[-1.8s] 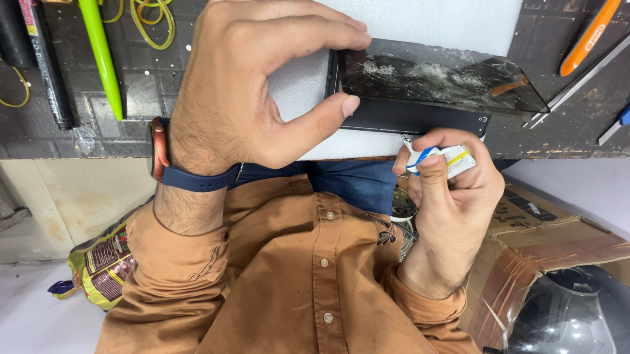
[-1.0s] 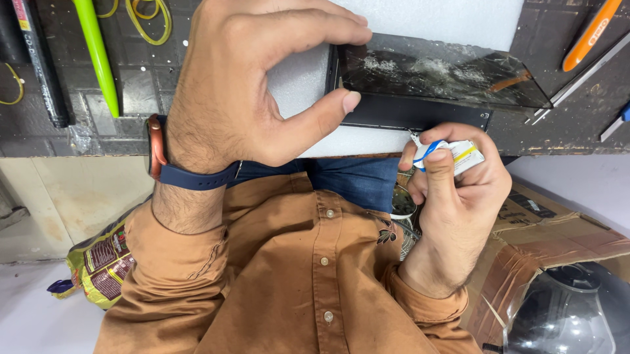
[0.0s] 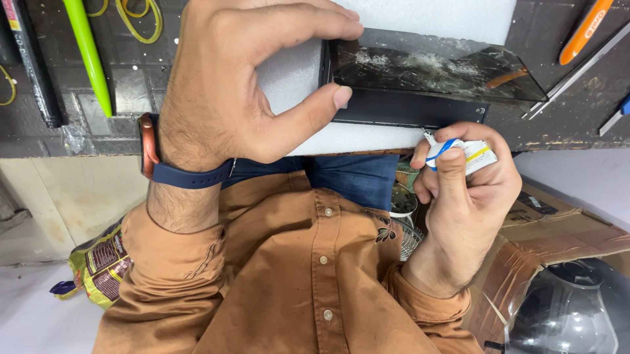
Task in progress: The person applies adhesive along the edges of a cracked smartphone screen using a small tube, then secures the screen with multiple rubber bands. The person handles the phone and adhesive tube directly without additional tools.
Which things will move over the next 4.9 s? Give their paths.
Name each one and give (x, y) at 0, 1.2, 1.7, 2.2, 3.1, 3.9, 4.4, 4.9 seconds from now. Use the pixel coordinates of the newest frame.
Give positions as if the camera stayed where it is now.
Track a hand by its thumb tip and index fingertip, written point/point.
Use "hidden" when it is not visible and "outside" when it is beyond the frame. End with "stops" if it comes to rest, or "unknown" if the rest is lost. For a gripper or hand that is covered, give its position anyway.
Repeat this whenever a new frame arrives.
cracked phone screen: (433, 66) (457, 68) (460, 70) (463, 71) (470, 70) (470, 73) stops
small white adhesive tube: (461, 154) (489, 156) (496, 157) (507, 158) (523, 157) (528, 158) (536, 160) (541, 160)
left hand: (314, 91)/(335, 42) (332, 93)/(354, 46) (333, 94)/(359, 46) (337, 93)/(364, 46) (342, 91)/(369, 45) unknown
right hand: (452, 141)/(441, 138) (483, 143)/(470, 140) (490, 144)/(477, 141) (501, 147)/(487, 141) (523, 145)/(502, 143) (528, 149)/(510, 144) (536, 149)/(517, 145) (541, 148)/(522, 145)

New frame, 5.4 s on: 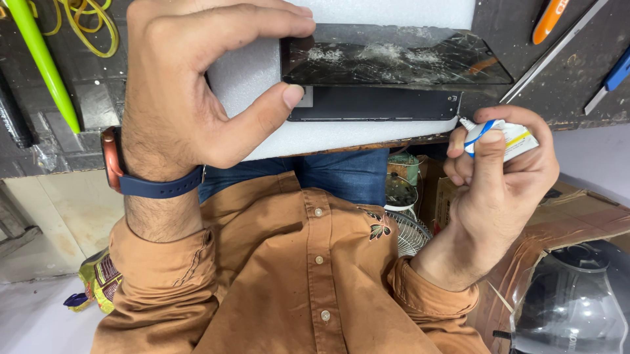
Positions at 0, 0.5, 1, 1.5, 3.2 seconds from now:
small white adhesive tube: (499, 139) (495, 135) (495, 134) (487, 144) (539, 65)
right hand: (497, 128)/(483, 125) (492, 122)/(481, 121) (489, 121)/(480, 120) (481, 130)/(474, 124) (534, 61)/(536, 65)

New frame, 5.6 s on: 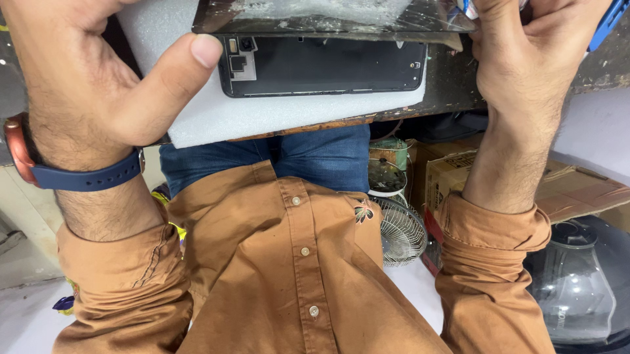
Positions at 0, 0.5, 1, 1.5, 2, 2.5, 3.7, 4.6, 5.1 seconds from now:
cracked phone screen: hidden hidden hidden (367, 83) (359, 104) (422, 84) (300, 50) (309, 42) (294, 13)
black phone body: (323, 65) (323, 65) (323, 65) (323, 65) (331, 105) (367, 92) hidden (340, 88) (341, 85)
small white adhesive tube: (471, 7) (533, 2) (576, 11) (525, 179) (437, 206) (489, 234) hidden outside (333, 157)
right hand: outside outside/(515, 4) outside (509, 147)/(520, 131) (410, 182)/(417, 166) (446, 207)/(476, 167) unknown

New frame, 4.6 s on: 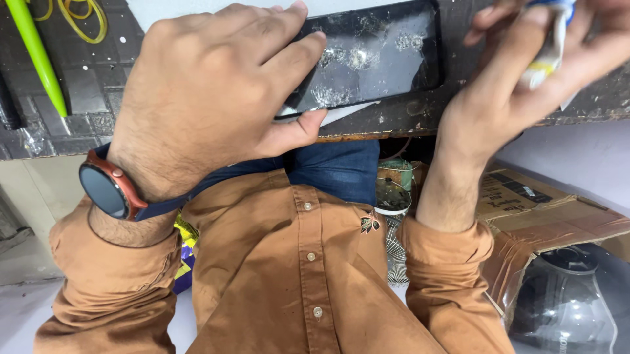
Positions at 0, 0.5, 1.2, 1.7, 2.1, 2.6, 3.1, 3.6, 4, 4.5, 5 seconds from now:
cracked phone screen: (354, 57) (345, 36) (320, 37) (313, 29) (311, 37) (288, 32) (279, 28) (284, 25) (293, 26) (301, 27) (301, 28)
small white adhesive tube: (551, 34) (359, 153) (342, 127) (315, 133) (308, 137) (283, 127) (283, 126) (285, 124) (295, 124) (302, 124) (309, 124)
left hand: (317, 114)/(307, 38) (298, 96)/(278, 27) (263, 96)/(254, 28) (253, 96)/(230, 75) (246, 89)/(234, 76) (228, 87)/(221, 73) (229, 80)/(221, 60) (232, 78)/(222, 59) (235, 76)/(227, 60) (245, 82)/(235, 62) (245, 83)/(236, 57)
right hand: (533, 12)/(567, 10) (351, 146)/(353, 134) (326, 121)/(334, 110) (304, 128)/(309, 116) (296, 131)/(298, 121) (268, 117)/(275, 116) (269, 117)/(275, 112) (270, 116)/(277, 115) (280, 116)/(287, 111) (288, 112)/(294, 111) (296, 113)/(299, 108)

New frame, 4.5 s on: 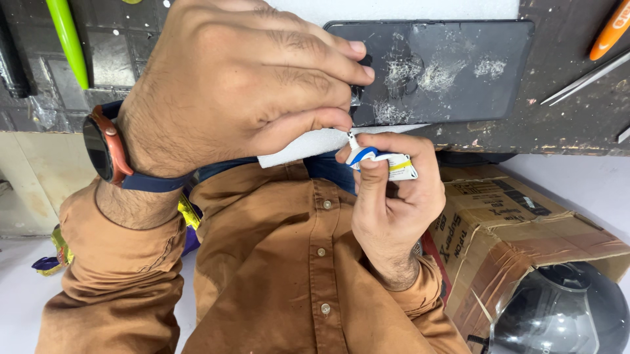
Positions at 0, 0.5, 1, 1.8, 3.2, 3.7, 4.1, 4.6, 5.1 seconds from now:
cracked phone screen: (427, 73) (433, 78) (439, 86) (451, 91) (441, 102) (439, 106) (437, 105) (440, 109) (441, 110)
small white adhesive tube: (381, 161) (390, 163) (404, 169) (423, 171) (438, 175) (446, 179) (453, 178) (462, 181) (472, 181)
left hand: (342, 120)/(335, 96) (348, 126)/(345, 95) (354, 129)/(341, 110) (363, 129)/(353, 121) (357, 136)/(346, 131) (357, 143)/(348, 134) (359, 141)/(343, 136) (356, 141)/(344, 140) (357, 143)/(344, 141)
right hand: (370, 149)/(371, 143) (379, 150)/(378, 142) (393, 157)/(390, 146) (413, 160)/(409, 148) (430, 163)/(426, 152) (439, 169)/(434, 158) (448, 170)/(438, 161) (456, 170)/(450, 159) (469, 168)/(457, 162)

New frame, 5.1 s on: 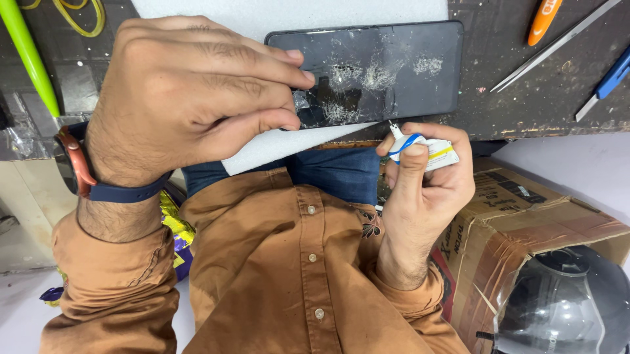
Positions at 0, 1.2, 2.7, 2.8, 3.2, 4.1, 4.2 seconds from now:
small white adhesive tube: (422, 150) (437, 146) (455, 146) (455, 146) (463, 144) (469, 146) (471, 145)
left hand: (295, 114)/(283, 113) (300, 108)/(290, 109) (310, 108)/(296, 101) stops
right hand: (415, 137)/(408, 135) (432, 131)/(424, 128) (451, 133)/(441, 133) (453, 134)/(442, 133) (460, 134)/(447, 133) (469, 133)/(454, 132) (470, 133)/(456, 132)

